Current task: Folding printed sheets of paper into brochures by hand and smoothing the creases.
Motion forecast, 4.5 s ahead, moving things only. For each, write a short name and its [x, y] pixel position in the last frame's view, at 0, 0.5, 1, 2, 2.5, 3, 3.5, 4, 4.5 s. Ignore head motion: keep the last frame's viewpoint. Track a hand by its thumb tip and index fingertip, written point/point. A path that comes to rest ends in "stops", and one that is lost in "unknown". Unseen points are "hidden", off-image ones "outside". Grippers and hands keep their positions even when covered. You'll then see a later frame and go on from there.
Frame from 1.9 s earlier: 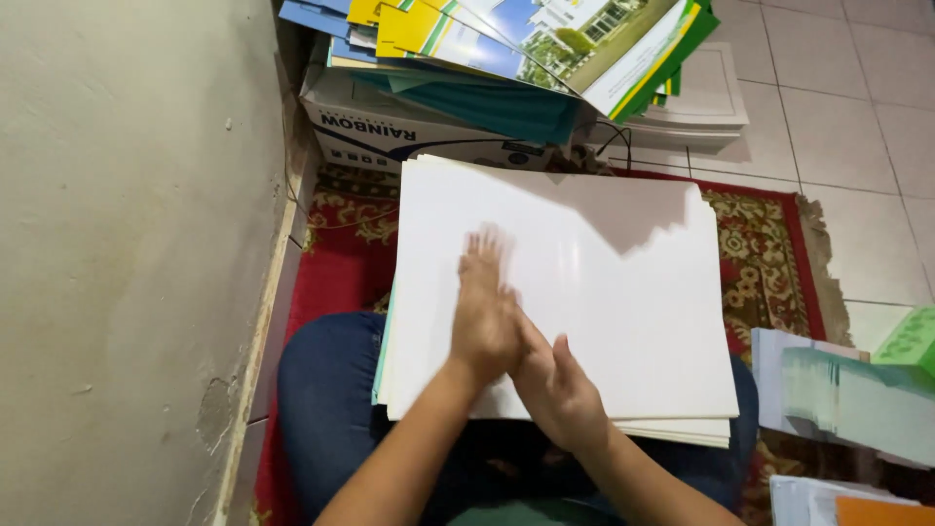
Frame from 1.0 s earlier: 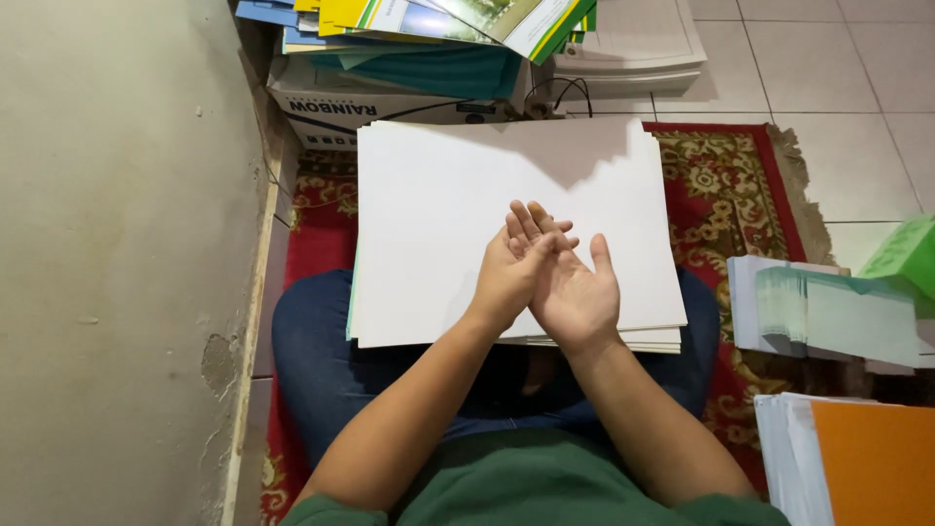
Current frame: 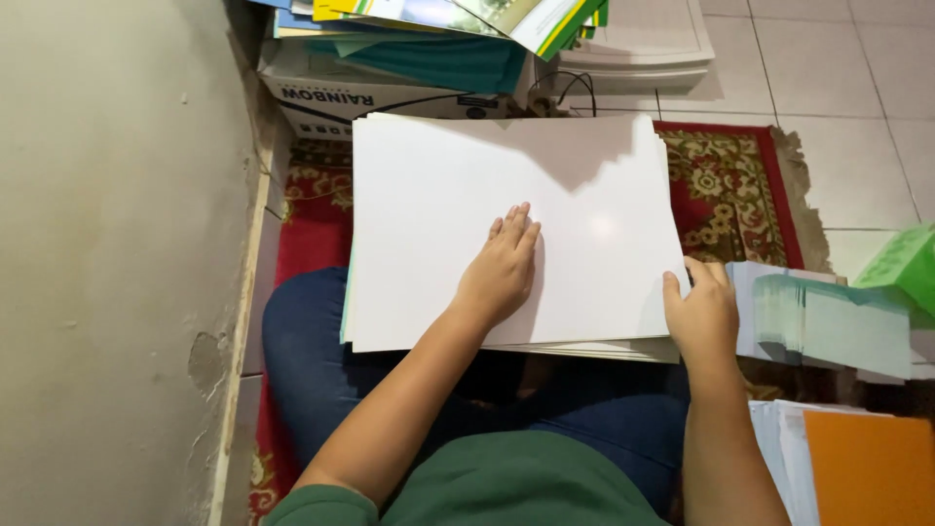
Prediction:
white sheet with green and yellow stripes: [517, 231] [515, 232] [488, 229] [465, 231] [466, 231] [464, 229] [472, 252] [467, 243] [461, 252]
bunch of folded brochures with building photo: [467, 15] [467, 15] [467, 15] outside outside outside outside stops
left hand: [527, 254]/[537, 222] [518, 251]/[523, 230] [513, 244]/[514, 204] [386, 228]/[393, 247] [386, 232]/[397, 247] [386, 232]/[397, 245] [391, 246]/[398, 259] [528, 210]/[532, 180] [520, 201]/[524, 160]
right hand: [667, 276]/[682, 262] [678, 273]/[686, 259] [567, 288]/[561, 278] [567, 40]/[559, 43] [567, 40]/[571, 54] outside/[467, 8] [565, 255]/[567, 238] [533, 286]/[544, 240] [521, 234]/[529, 190]

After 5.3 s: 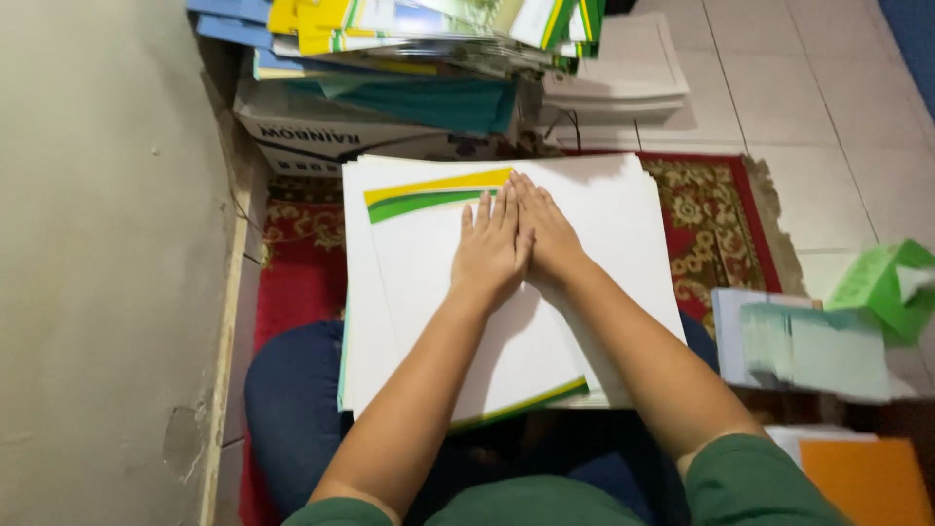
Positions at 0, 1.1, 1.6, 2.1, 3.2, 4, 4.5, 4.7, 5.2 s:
left hand: [532, 230]/[515, 195] [523, 217]/[502, 181] [527, 229]/[509, 195] [523, 221]/[503, 186] [525, 221]/[503, 185] [550, 281]/[538, 241] [537, 182]/[509, 150] [529, 207]/[500, 171] [508, 221]/[483, 187]
right hand: [506, 232]/[505, 183] [502, 207]/[495, 161] [530, 317]/[535, 268] [501, 197]/[494, 153] [502, 192]/[505, 152] [547, 339]/[556, 294] [549, 332]/[558, 287] [548, 339]/[558, 291] [529, 248]/[527, 205]

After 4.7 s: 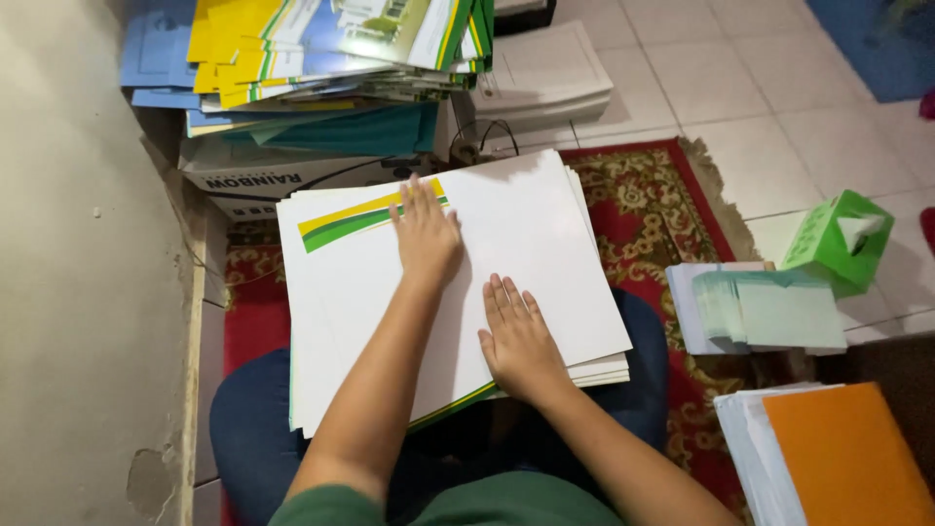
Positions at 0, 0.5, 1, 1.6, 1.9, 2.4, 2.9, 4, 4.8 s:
white sheet with green and yellow stripes: [402, 304] [414, 296] [417, 295] [423, 293] [421, 291] [412, 297] [414, 292] [410, 312] [421, 302]
left hand: [455, 214]/[425, 186] [440, 231]/[412, 202] [439, 230]/[411, 201] [459, 211]/[419, 199] [458, 209]/[417, 197] [456, 215]/[416, 203] [451, 208]/[418, 199] [452, 204]/[434, 176] [441, 212]/[412, 195]
right hand: [482, 333]/[487, 287] [461, 253]/[455, 213] [457, 254]/[450, 216] [434, 213]/[421, 174] [441, 221]/[433, 181] [471, 301]/[467, 261] [434, 221]/[423, 184] [476, 311]/[478, 268] [441, 212]/[437, 175]

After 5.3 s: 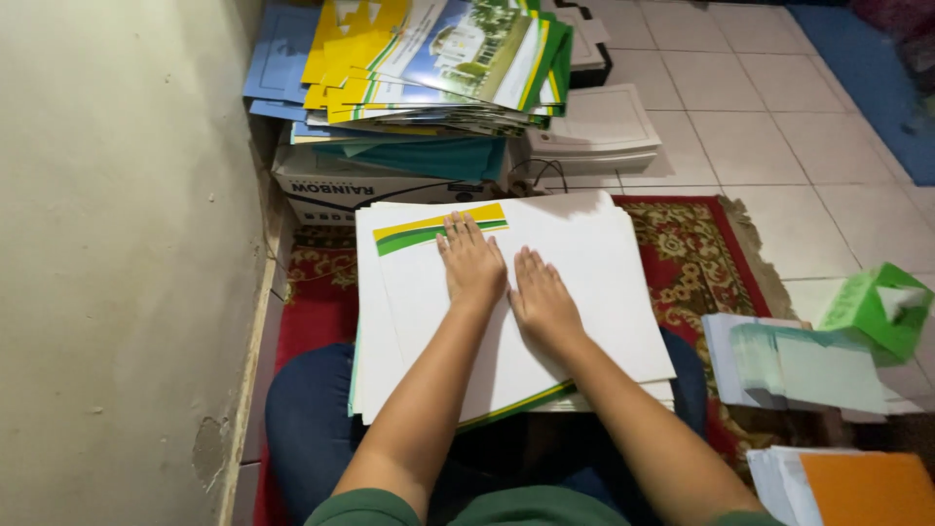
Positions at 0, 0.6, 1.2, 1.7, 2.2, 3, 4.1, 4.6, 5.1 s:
left hand: [494, 240]/[466, 215] [513, 254]/[505, 224] [506, 260]/[493, 230] [506, 254]/[493, 228] [503, 255]/[491, 228] [501, 258]/[489, 229] [500, 266]/[495, 237] [503, 257]/[494, 229] [501, 257]/[488, 226]
right hand: [512, 291]/[517, 256] [523, 331]/[530, 290] [519, 318]/[525, 280] [502, 236]/[504, 205] [515, 289]/[516, 252] [516, 307]/[520, 268] [510, 307]/[512, 273] [511, 304]/[509, 268] [508, 302]/[510, 265]

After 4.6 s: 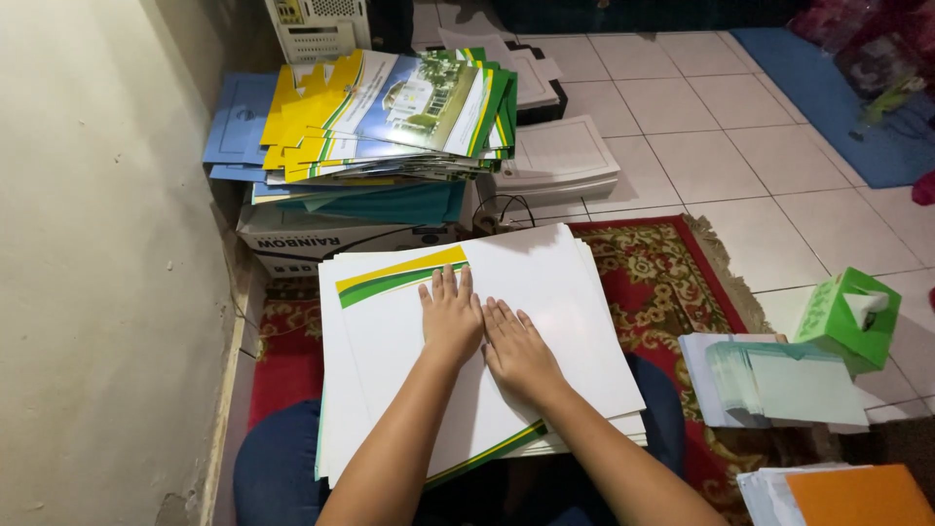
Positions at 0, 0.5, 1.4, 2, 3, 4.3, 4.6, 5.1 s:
left hand: [477, 298]/[468, 271] [475, 299]/[461, 268] [469, 278]/[451, 254] [478, 289]/[467, 260] [459, 267]/[444, 241] [484, 278]/[466, 253] [477, 267]/[456, 249] [459, 265]/[441, 244]
right hand: [487, 346]/[484, 309] [483, 345]/[484, 307] [463, 281]/[457, 246] [505, 385]/[509, 342] [481, 329]/[483, 296] [488, 356]/[491, 321] [483, 350]/[486, 315] [457, 279]/[452, 247]

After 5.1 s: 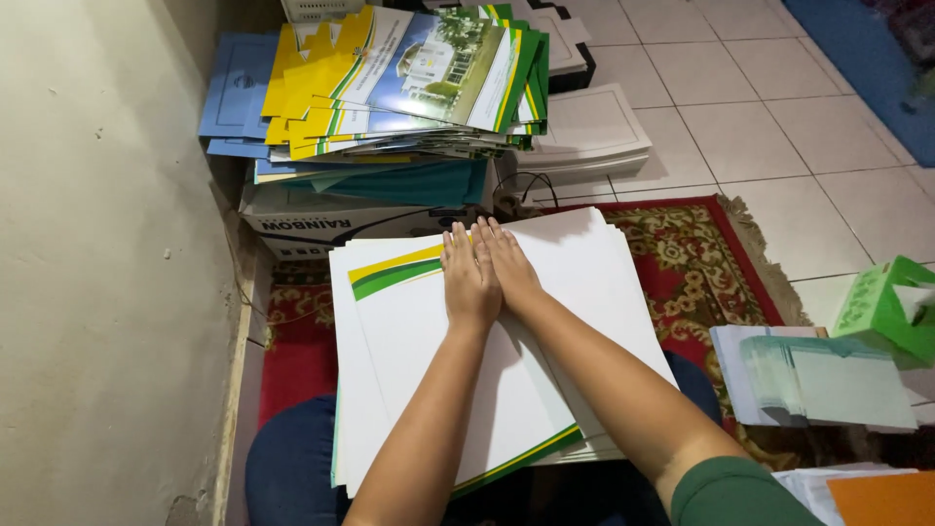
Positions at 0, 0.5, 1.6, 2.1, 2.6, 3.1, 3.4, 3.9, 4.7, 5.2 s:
left hand: [484, 248]/[463, 225] [489, 253]/[466, 229] [511, 280]/[493, 249] [505, 282]/[481, 255] [490, 273]/[471, 248] [506, 301]/[504, 269] [510, 280]/[495, 250] [503, 295]/[494, 260] [500, 264]/[487, 234] [509, 278]/[489, 246]
right hand: [479, 262]/[472, 226] [493, 306]/[491, 266] [517, 343]/[523, 305] [507, 324]/[504, 282] [476, 257]/[481, 220] [514, 353]/[519, 315] [525, 384]/[530, 340] [510, 315]/[506, 274] [522, 372]/[524, 330] [519, 361]/[519, 317]

